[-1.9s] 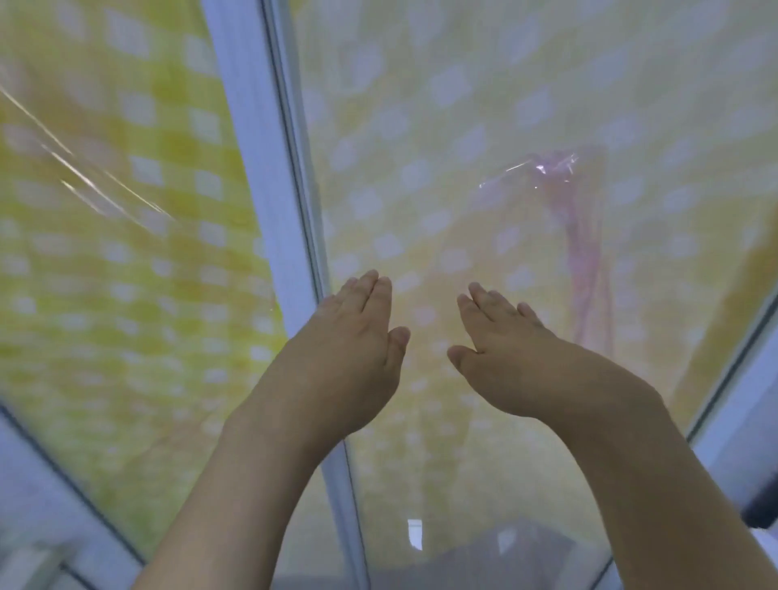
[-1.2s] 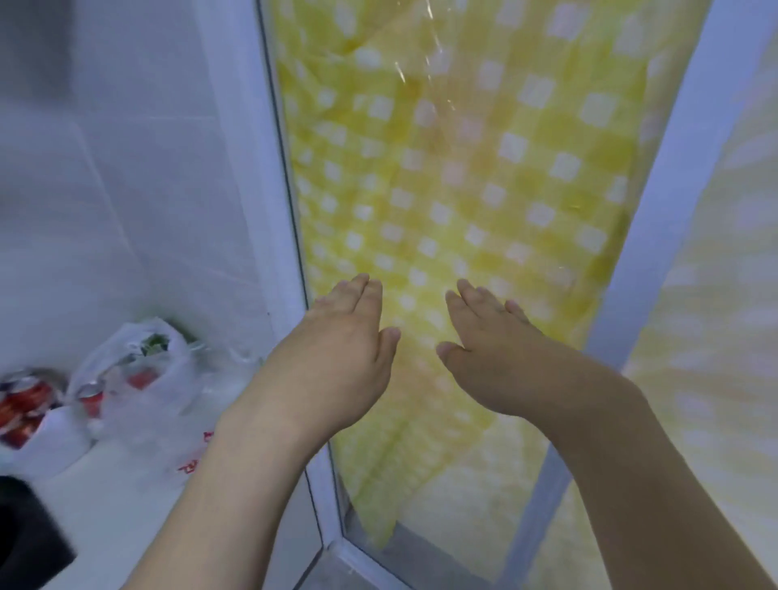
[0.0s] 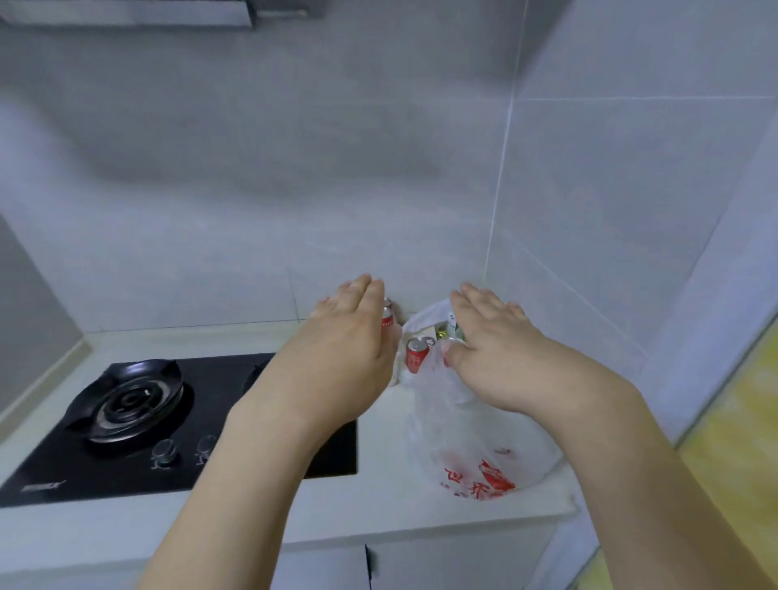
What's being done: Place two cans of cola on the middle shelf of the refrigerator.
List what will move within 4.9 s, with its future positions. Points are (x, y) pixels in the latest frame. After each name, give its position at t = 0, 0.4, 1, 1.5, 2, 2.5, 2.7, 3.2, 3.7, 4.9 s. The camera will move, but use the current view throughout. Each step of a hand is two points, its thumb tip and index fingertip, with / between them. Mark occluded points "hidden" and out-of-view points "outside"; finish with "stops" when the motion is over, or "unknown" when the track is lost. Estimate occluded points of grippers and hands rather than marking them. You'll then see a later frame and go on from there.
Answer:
red cola can: (364, 332) (364, 332) (364, 332) (364, 332) (364, 328) (358, 308) (352, 280) (313, 246) (289, 262) outside
red cola can: (388, 319) (388, 319) (388, 319) (388, 319) (383, 318) (385, 300) (384, 274) (370, 234) (346, 240) outside
left hand: (395, 315)/(379, 264) (352, 272)/(342, 237) (361, 275)/(352, 256) (356, 303)/(350, 290) (370, 321)/(360, 311) (367, 301)/(359, 291) (360, 273)/(351, 261) (321, 219)/(305, 208) (303, 221)/(283, 215) outside
right hand: (445, 330)/(449, 281) (401, 291)/(407, 256) (402, 286)/(403, 266) (384, 304)/(394, 297) (374, 321)/(383, 314) (377, 299)/(385, 291) (377, 271)/(386, 262) (360, 209)/(364, 206) (329, 215)/(332, 212) outside

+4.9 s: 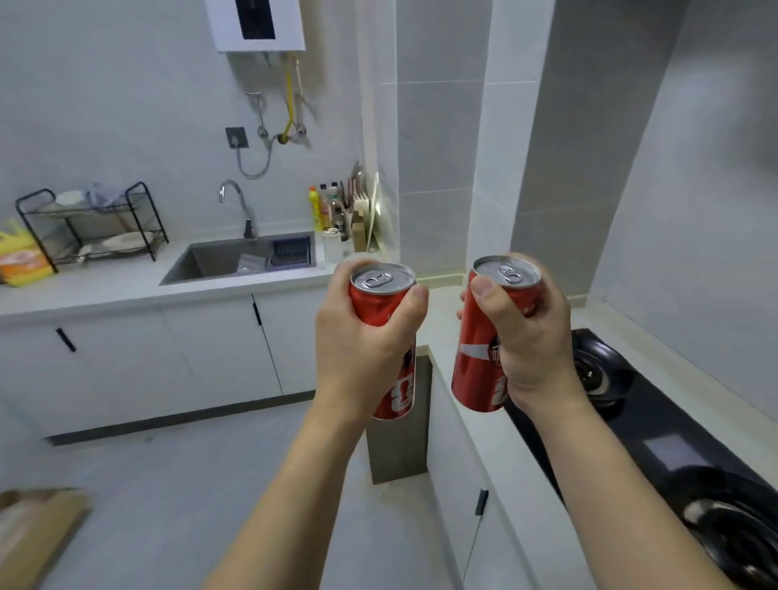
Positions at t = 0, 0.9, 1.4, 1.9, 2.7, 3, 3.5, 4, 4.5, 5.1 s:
red cola can: (385, 342) outside hidden hidden hidden hidden hidden hidden hidden hidden
red cola can: (494, 335) (39, 411) hidden hidden hidden hidden hidden hidden hidden hidden
left hand: (425, 288)/(394, 264) outside unknown
right hand: (473, 277)/(483, 270) outside/(2, 335) unknown

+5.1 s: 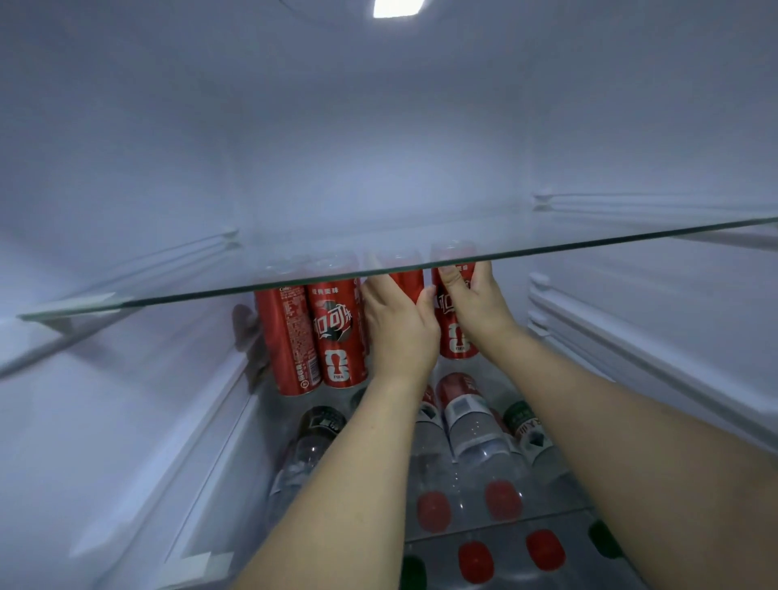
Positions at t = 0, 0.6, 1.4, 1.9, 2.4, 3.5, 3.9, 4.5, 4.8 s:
red cola can: (404, 304) (401, 302) (385, 304) (384, 303) (382, 314) stops
red cola can: (456, 304) (454, 303) (426, 299) (425, 299) (427, 304) (427, 304) (427, 304) (427, 304) hidden
left hand: (431, 284)/(371, 256) (428, 307)/(404, 259) (421, 347)/(404, 314) (419, 349)/(402, 322) (424, 369)/(412, 341) outside outside unknown
right hand: (439, 259)/(451, 254) (447, 267)/(454, 254) (431, 314)/(442, 301) (429, 314)/(440, 304) (462, 329)/(471, 321) outside outside unknown

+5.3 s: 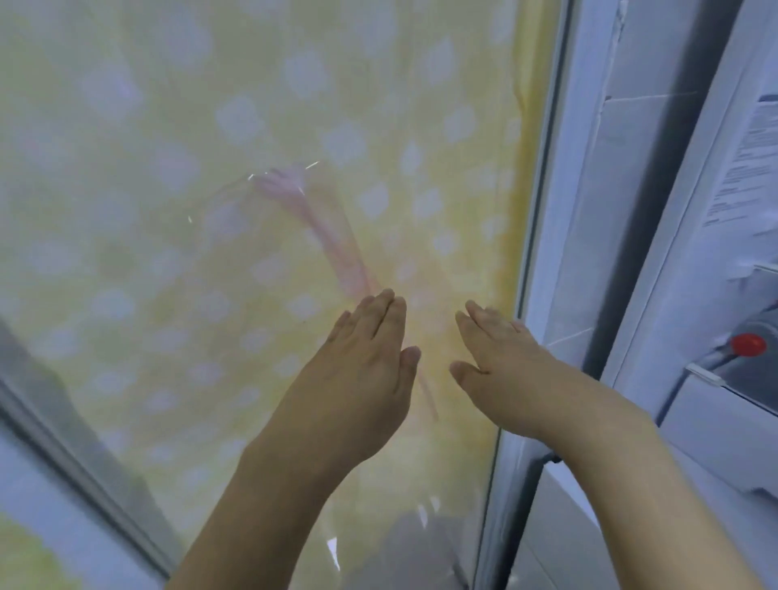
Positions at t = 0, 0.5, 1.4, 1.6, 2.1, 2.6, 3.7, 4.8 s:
left hand: (413, 336)/(400, 277) (240, 390)/(217, 321) unknown
right hand: (451, 353)/(455, 301) (304, 399)/(311, 335) outside unknown

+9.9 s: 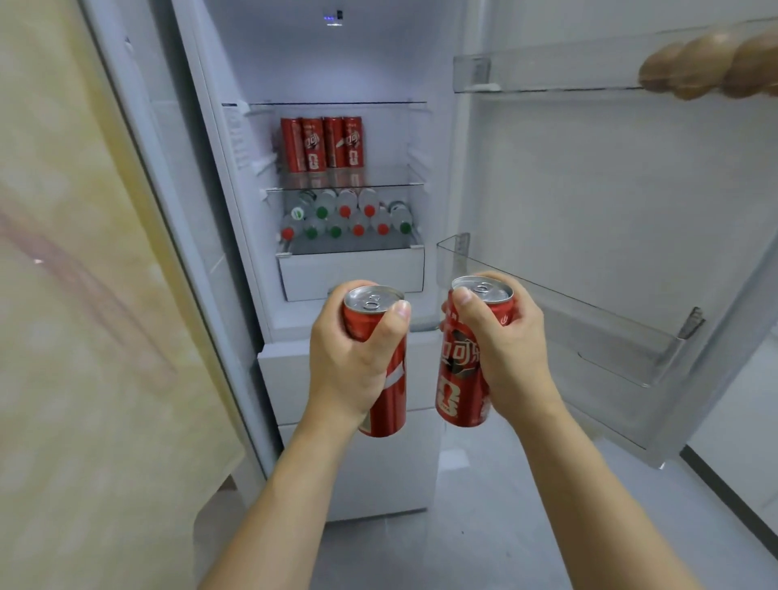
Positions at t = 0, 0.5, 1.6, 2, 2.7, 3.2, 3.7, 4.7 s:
red cola can: (377, 360) (380, 281) (311, 175) (312, 152) (318, 151) (328, 147) (332, 145) (334, 144)
red cola can: (472, 350) (447, 268) (355, 163) (353, 147) stops
left hand: (407, 301)/(390, 297) (400, 232)/(384, 233) (318, 140)/(315, 141) (318, 117)/(312, 116) (327, 120)/(315, 119) (338, 127)/(321, 117) (339, 130)/(316, 120) (335, 164)/(332, 140)
right hand: (454, 292)/(459, 283) (431, 221)/(434, 217) (343, 125)/(351, 127) (341, 111)/(349, 113) (346, 118)/(354, 122) (351, 116)/(356, 125) (350, 120)/(357, 126) (350, 136)/(358, 126)

